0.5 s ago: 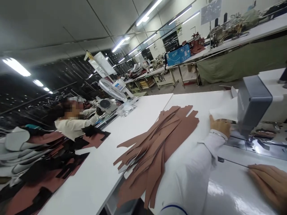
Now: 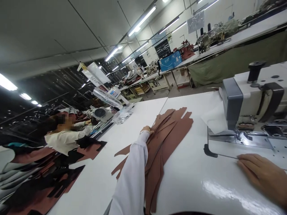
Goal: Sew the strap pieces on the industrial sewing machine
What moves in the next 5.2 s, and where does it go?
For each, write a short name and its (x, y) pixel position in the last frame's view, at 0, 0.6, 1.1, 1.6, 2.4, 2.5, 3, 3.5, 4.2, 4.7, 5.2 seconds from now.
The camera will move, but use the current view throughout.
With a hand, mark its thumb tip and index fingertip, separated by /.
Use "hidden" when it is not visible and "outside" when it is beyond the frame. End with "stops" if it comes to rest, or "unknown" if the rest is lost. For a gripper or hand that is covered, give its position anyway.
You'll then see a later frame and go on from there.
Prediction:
brown strap piece with grey backing: hidden (239, 171) (239, 184) (242, 186) (241, 178) (241, 173) (238, 171) (241, 169) hidden hidden outside
thin white sheet: hidden hidden hidden hidden hidden hidden hidden hidden hidden outside (224, 163)
left hand: (155, 130)/(152, 128) (233, 208)/(234, 207) (239, 159)/(239, 146) (240, 156)/(240, 143) (243, 158)/(241, 147) (242, 156)/(240, 144) (239, 145)/(236, 135) (237, 142)/(233, 139) outside outside (205, 162)/(213, 161)
right hand: (240, 168)/(237, 160) (226, 183)/(215, 169) (234, 185)/(226, 174) (236, 174)/(228, 167) (242, 189)/(230, 176) (244, 189)/(231, 176) (242, 182)/(229, 167) (240, 193)/(229, 179) (234, 197)/(235, 197) unknown

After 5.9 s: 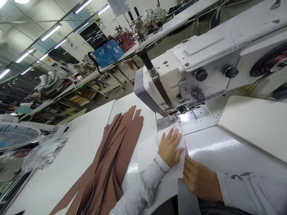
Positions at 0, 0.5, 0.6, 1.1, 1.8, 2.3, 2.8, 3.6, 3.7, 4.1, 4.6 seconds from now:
brown strap piece with grey backing: (187, 197) (188, 199) (188, 198) (188, 198) (185, 192) (183, 187) (182, 181) (179, 168) (178, 167) (178, 166) (177, 160)
thin white sheet: (159, 161) (159, 163) (159, 163) (159, 164) (160, 167) (159, 164) (158, 162) (158, 153) (158, 152) (158, 150) (155, 140)
left hand: (182, 149)/(181, 135) (184, 153)/(183, 139) (184, 153)/(182, 139) (184, 154)/(183, 140) (183, 156)/(181, 134) (181, 151)/(180, 132) (184, 139)/(177, 125) (174, 137)/(178, 124) (173, 138)/(178, 124) (173, 142)/(178, 127) (172, 136)/(177, 124)
right hand: (182, 176)/(179, 172) (182, 179)/(180, 178) (182, 178)/(180, 178) (182, 179)/(180, 178) (182, 180)/(175, 174) (180, 172)/(173, 168) (179, 163)/(172, 159) (177, 158)/(171, 151) (176, 159)/(171, 151) (176, 162)/(171, 153) (176, 157)/(170, 149)

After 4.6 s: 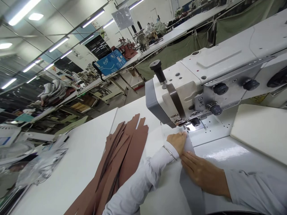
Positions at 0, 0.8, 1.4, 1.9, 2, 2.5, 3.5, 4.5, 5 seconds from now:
brown strap piece with grey backing: (189, 176) (191, 156) (189, 159) (187, 145) (187, 144) (185, 138) (184, 132) hidden hidden
thin white sheet: (164, 152) (160, 138) (160, 133) (158, 128) (158, 127) (156, 123) (154, 114) hidden hidden
left hand: (182, 147)/(186, 134) (183, 136)/(186, 135) (184, 133)/(183, 135) (183, 133)/(183, 131) (184, 134)/(183, 132) (183, 134)/(182, 130) (189, 133)/(183, 130) unknown
right hand: (188, 172)/(180, 162) (190, 167)/(181, 160) (185, 159)/(178, 152) (192, 166)/(183, 162) (191, 163)/(182, 159) (188, 153)/(180, 151) (189, 152)/(176, 150) (188, 158)/(181, 159) (189, 158)/(184, 160)

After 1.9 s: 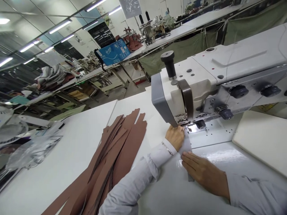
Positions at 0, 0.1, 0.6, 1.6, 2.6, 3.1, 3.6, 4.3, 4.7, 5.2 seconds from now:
brown strap piece with grey backing: (187, 146) (186, 145) (185, 138) (184, 132) hidden hidden hidden hidden hidden hidden
brown strap piece with grey backing: hidden hidden hidden hidden hidden hidden (95, 163) (166, 184) (188, 173) (194, 176)
thin white sheet: (158, 125) (158, 125) (157, 121) (156, 111) hidden hidden hidden hidden hidden hidden
left hand: (183, 133)/(183, 131) (184, 135)/(184, 132) (183, 134)/(183, 130) (190, 134)/(184, 130) unknown
right hand: (191, 168)/(181, 164) (189, 165)/(180, 160) (187, 155)/(179, 152) (188, 153)/(175, 150) (187, 160)/(179, 160) (188, 160)/(182, 161) (189, 161)/(180, 161) (188, 205)/(178, 201) (200, 197)/(189, 196) (199, 171)/(184, 163)

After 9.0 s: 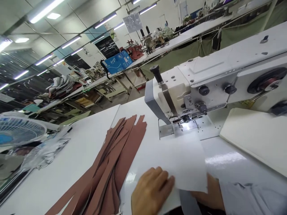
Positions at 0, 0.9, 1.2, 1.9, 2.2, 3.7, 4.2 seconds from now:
brown strap piece with grey backing: hidden (188, 205) (190, 213) outside (191, 212) (182, 186) (182, 191)
thin white sheet: (177, 164) (160, 166) (162, 172) (161, 175) (161, 177) (161, 158) (161, 163)
left hand: (172, 185)/(175, 188) (183, 152)/(183, 140) (187, 162)/(185, 148) (187, 166)/(187, 153) (188, 167)/(186, 153) (183, 154)/(182, 136) (188, 151)/(181, 140)

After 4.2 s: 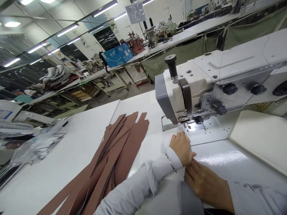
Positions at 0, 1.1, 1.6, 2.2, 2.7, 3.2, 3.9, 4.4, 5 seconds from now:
brown strap piece with grey backing: (190, 196) (187, 174) (188, 164) (187, 153) (186, 161) (187, 154) (186, 140) (184, 133) (172, 123)
thin white sheet: (166, 164) (165, 148) (163, 140) (159, 136) (159, 129) (159, 126) (160, 120) (158, 114) (161, 115)
left hand: (195, 153)/(187, 141) (181, 143)/(185, 134) (181, 141)/(186, 135) (184, 135)/(185, 137) (185, 133)/(184, 135) (184, 134)/(185, 131) (186, 137)/(186, 135) (186, 133)/(184, 129) (184, 133)/(183, 126)
right hand: (190, 175)/(183, 169) (190, 166)/(182, 159) (185, 169)/(179, 161) (180, 166)/(177, 158) (178, 160)/(176, 153) (179, 162)/(175, 152) (185, 156)/(176, 154) (186, 153)/(173, 151) (193, 162)/(186, 156)

